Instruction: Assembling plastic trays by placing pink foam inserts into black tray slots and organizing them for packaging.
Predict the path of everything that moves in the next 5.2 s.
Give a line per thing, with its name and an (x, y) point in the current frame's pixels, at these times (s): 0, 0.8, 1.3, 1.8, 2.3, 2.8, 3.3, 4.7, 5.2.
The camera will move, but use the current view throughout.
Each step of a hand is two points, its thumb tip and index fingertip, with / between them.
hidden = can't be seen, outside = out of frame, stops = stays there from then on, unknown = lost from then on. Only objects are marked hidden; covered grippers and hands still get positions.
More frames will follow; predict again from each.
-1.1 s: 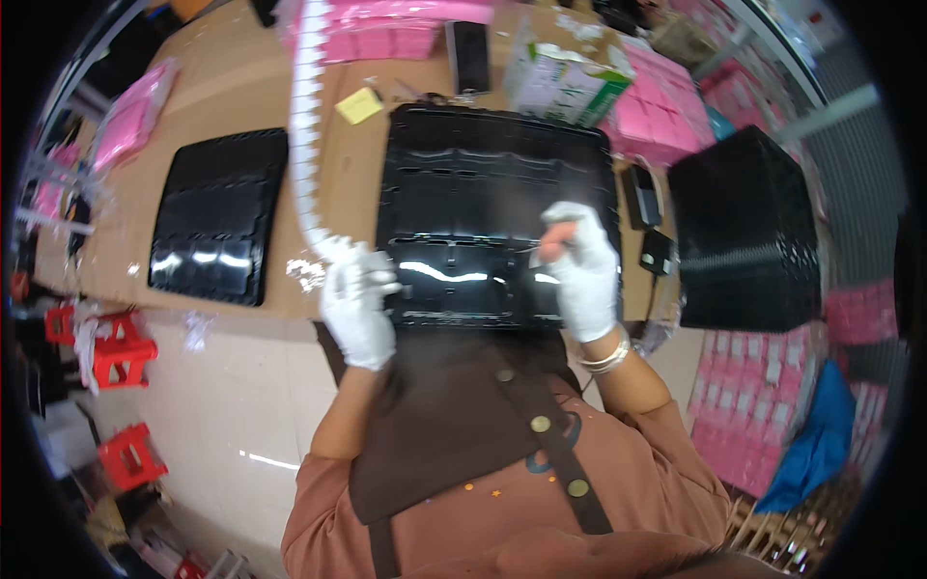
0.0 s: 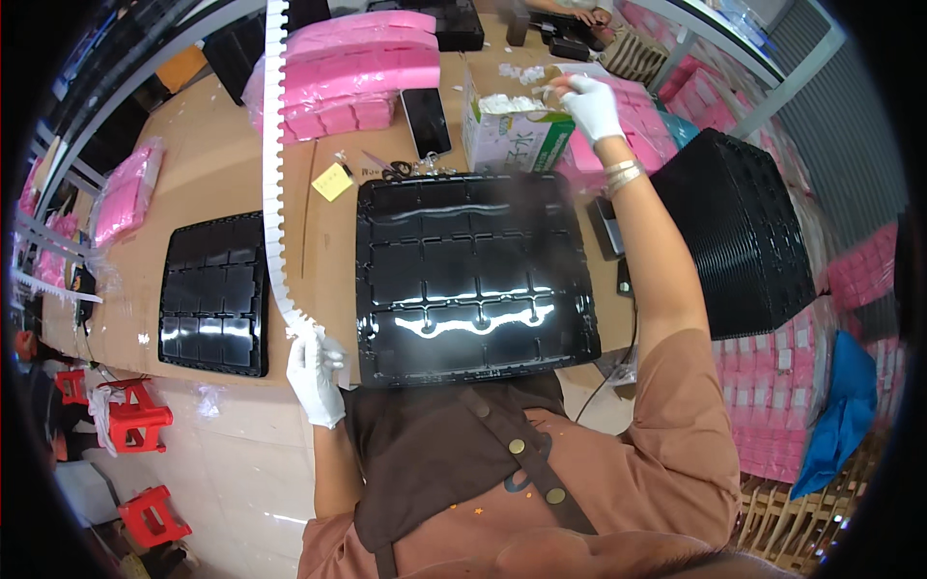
white notched adhesive strip: (274, 174) (304, 150) stops
pink foam insert sheet: (632, 127) (604, 117) (483, 251) (467, 266) stops
left hand: (310, 334)/(320, 330) (311, 345)/(306, 337) (406, 271)/(412, 274) (380, 257)/(377, 267) (388, 263)/(385, 260) (384, 319)/(372, 274) (378, 298)/(353, 267) (395, 404)/(401, 376) (384, 343)/(351, 318)
right hand: (558, 94)/(557, 91) (615, 116)/(615, 124) (529, 293)/(535, 271) (556, 294)/(570, 283) (569, 306)/(571, 304) (566, 306)/(570, 310) (584, 266)/(602, 243) (581, 366)/(578, 354) (573, 325)/(597, 296)

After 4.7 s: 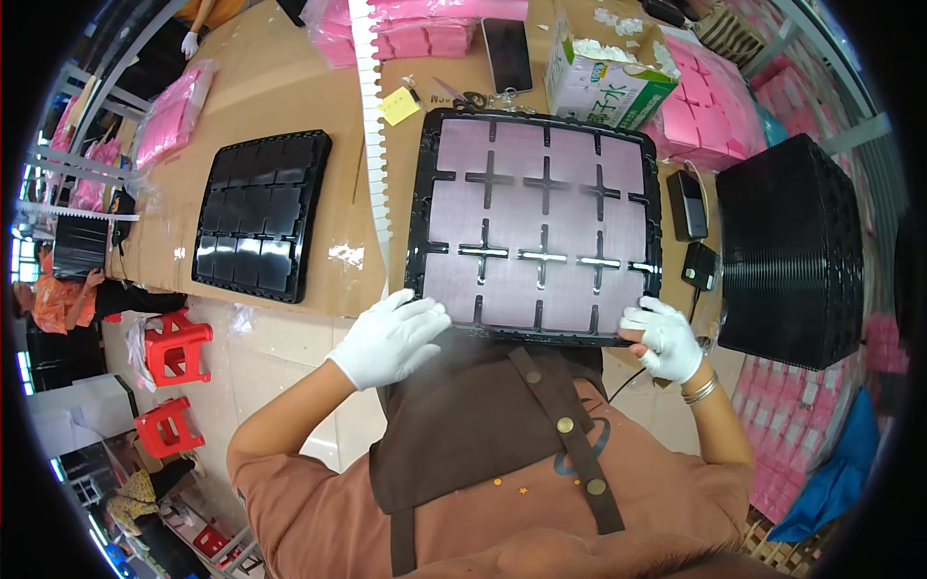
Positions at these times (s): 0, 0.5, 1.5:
black plastic tray: (539, 224) (534, 217) (228, 212)
left hand: (433, 348)/(445, 320) (433, 280)/(402, 248) (270, 256)/(265, 238)
right hand: (632, 347)/(632, 334) (632, 299)/(661, 275) (526, 312)/(523, 300)

